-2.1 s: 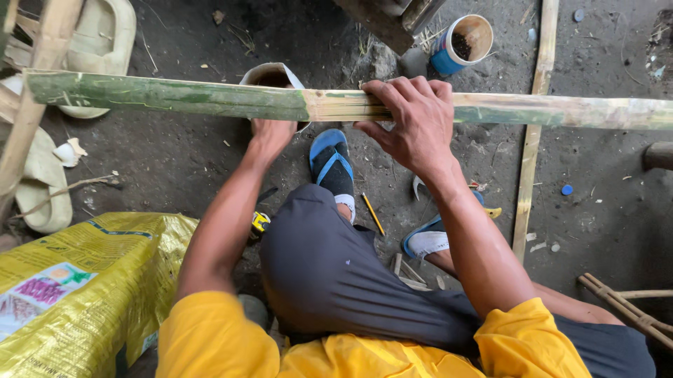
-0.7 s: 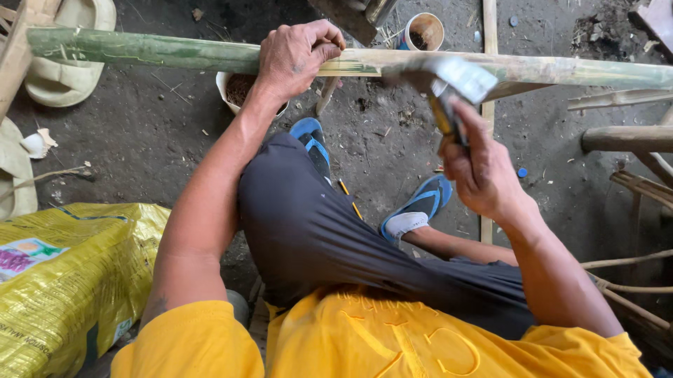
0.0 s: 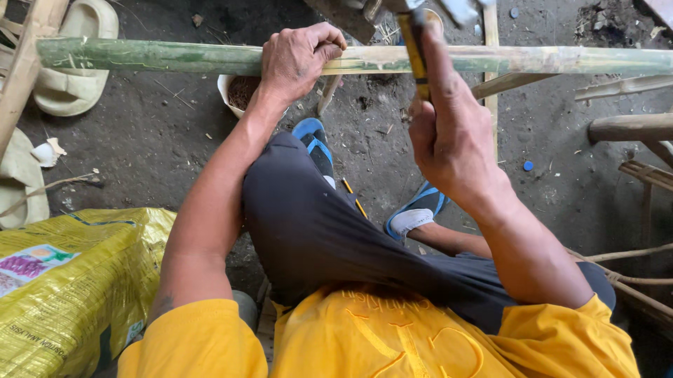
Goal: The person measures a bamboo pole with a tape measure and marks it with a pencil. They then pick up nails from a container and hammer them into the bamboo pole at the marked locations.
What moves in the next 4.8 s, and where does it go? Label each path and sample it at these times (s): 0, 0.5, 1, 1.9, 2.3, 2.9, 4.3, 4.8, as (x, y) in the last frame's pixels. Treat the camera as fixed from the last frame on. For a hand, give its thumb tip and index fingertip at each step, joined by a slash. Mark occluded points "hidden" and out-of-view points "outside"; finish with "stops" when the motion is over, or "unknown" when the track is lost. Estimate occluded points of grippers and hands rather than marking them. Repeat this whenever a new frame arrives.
long green bamboo pole with crosspieces: (363, 60) (374, 61) (377, 77) (369, 68) (355, 73) (336, 68) (380, 61) (377, 59)
claw hammer with yellow and black handle: (416, 47) (381, 44) (383, 52) (408, 52) (397, 58) (402, 31) (459, 75) (399, 66)
left hand: (342, 46)/(342, 43) (344, 50)/(344, 43) (330, 42)/(336, 29) (323, 44)/outside (317, 45)/outside (269, 94)/(263, 85) (357, 50)/(357, 45) (356, 52)/(357, 46)
right hand: (416, 90)/(430, 25) (404, 99)/(399, 36) (405, 103)/(401, 41) (420, 100)/(426, 46) (405, 97)/(416, 48) (399, 26)/(404, 7) (454, 106)/(470, 66) (413, 112)/(418, 71)

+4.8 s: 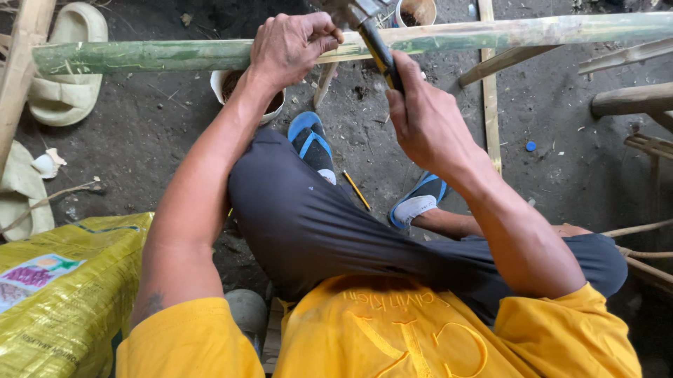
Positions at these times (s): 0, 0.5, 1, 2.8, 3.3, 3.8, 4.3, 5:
long green bamboo pole with crosspieces: (360, 45) (360, 43) (361, 44) (370, 39) (479, 20) (482, 44) (465, 1) (450, 116)
claw hammer with yellow and black handle: (379, 50) (420, 48) (529, 57) (410, 164) stops
left hand: (337, 39)/(338, 33) (336, 42)/(337, 35) (323, 25)/(331, 8) (194, 82)/(174, 47) (362, 51)/(350, 1) (322, 39)/outside (326, 62)/(338, 47) (303, 151)/(318, 140)
right hand: (397, 97)/(398, 53) (421, 100)/(427, 65) (441, 101)/(450, 72) (505, 34)/(485, 30) (579, 38)/(580, 40) outside/(510, 3) outside outside

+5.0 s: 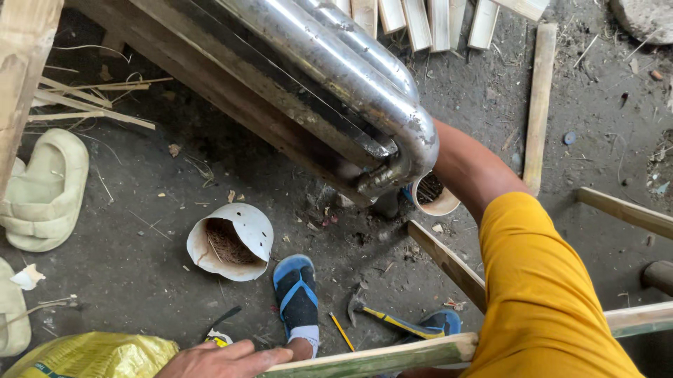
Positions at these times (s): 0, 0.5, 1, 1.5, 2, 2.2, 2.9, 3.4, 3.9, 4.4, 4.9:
long green bamboo pole with crosspieces: (442, 350) (502, 364) outside (461, 325) (437, 341) (411, 358) (473, 350) (445, 326) (426, 301) (419, 292) (402, 280)
short bamboo slat: hidden (500, 49) outside (285, 285) (251, 292) (238, 294) (240, 271) (251, 282) (232, 291) (230, 282) (225, 282)
left hand: outside/(284, 347) outside/(298, 350) (275, 368)/(254, 331) (194, 303)/(194, 288) (301, 260)/(302, 239) (255, 290)/(239, 262) (259, 277)/(239, 257) (273, 285)/(244, 268) (252, 312)/(240, 261) (255, 297)/(242, 253) (222, 299)/(206, 241)
right hand: (376, 68)/(365, 58) (609, 58)/(615, 56) outside (305, 248)/(307, 242) (276, 275)/(284, 261) (267, 318)/(241, 298) (318, 287)/(268, 285) (325, 268)/(279, 266) (315, 256)/(293, 249) (309, 249)/(298, 242) (304, 244)/(298, 241)

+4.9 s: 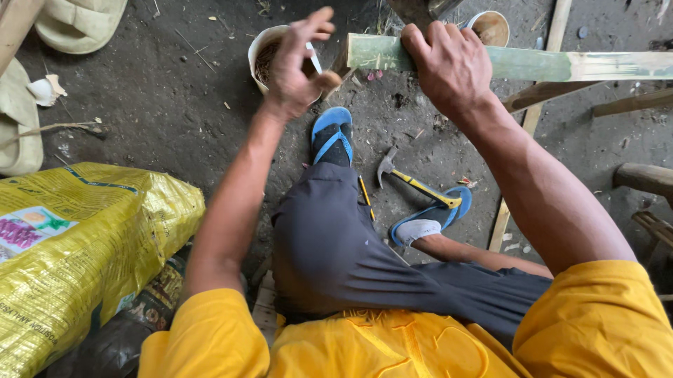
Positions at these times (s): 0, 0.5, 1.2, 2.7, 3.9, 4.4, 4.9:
long green bamboo pole with crosspieces: (526, 65) (509, 59) (523, 68) (553, 71) (552, 77) (531, 72) (529, 80)
claw hammer with yellow and black handle: (415, 184) (415, 184) (415, 184) (465, 104) (431, 48) (432, 27) (443, 30)
short bamboo slat: (339, 65) (339, 65) (339, 65) hidden hidden (348, 68) (357, 70)
small nail: hidden hidden (310, 54) (352, 54) hidden hidden hidden
left hand: (334, 83)/(325, 19) (287, 67)/(288, 69) (310, 54)/(309, 45) (346, 52)/(351, 50) (350, 61)/(356, 54) (362, 92)/(357, 43) (373, 91)/(372, 44)
right hand: (416, 50)/(414, 42) (417, 52)/(408, 38) (411, 54)/(401, 42) (471, 161)/(487, 114) (429, 93)/(447, 42) (416, 73)/(436, 47) (426, 78)/(441, 53)

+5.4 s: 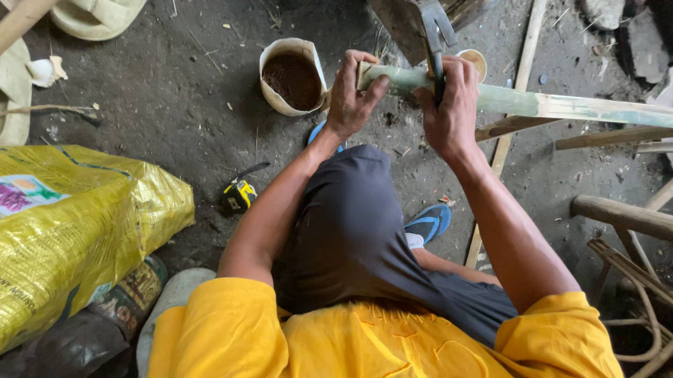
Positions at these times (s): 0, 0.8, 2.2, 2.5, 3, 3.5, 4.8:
long green bamboo pole with crosspieces: (520, 103) (530, 103) (531, 103) (525, 106) (512, 86) (525, 76) (552, 108)
claw hammer with yellow and black handle: (435, 58) (491, 97) (471, 82) (427, 68) (491, 35) (498, 30) (481, 116)
short bamboo slat: (355, 79) (362, 74) (356, 77) (351, 84) (346, 78) (351, 67) (364, 95)
left hand: (385, 77)/(374, 63) (388, 81)/(375, 64) (391, 90)/(375, 55) (391, 91)/(371, 51) (295, 72)/(295, 73) (300, 84)/(303, 82) (384, 66)/(380, 57)
right hand: (419, 92)/(436, 75) (448, 125)/(456, 106) (460, 120)/(463, 111) (433, 94)/(445, 93) (482, 52)/(477, 58) (491, 41)/(483, 45) (469, 163)/(484, 130)

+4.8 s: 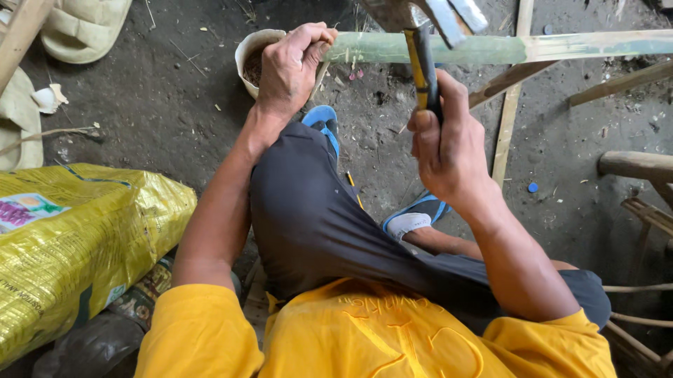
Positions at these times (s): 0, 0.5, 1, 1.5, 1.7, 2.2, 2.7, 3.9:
long green bamboo pole with crosspieces: (505, 49) (513, 55) (493, 49) (490, 50) (506, 44) (509, 50) (499, 55) (600, 48)
claw hammer with yellow and black handle: (423, 68) (412, 84) (546, 109) (489, 87) (391, 60) (475, 45) (547, 97) (445, 191)
short bamboo slat: (320, 76) (322, 74) (316, 54) (322, 56) (317, 58) (321, 61) (321, 65) (342, 20)
small nail: (333, 29) (335, 32) (328, 52) (328, 52) hidden hidden hidden hidden
left hand: (331, 44)/(326, 36) (328, 47)/(326, 41) (351, 62)/(331, 27) (354, 65)/(338, 32) (351, 66)/(335, 30) (359, 82)/(338, 38) (347, 66)/(337, 48) (379, 41)/(375, 13)
right hand: (425, 119)/(434, 84) (411, 114)/(422, 82) (461, 151)/(468, 124) (421, 119)/(424, 91) (403, 107)/(409, 94) (447, 133)/(449, 117) (464, 135)/(468, 116) (478, 148)/(482, 150)

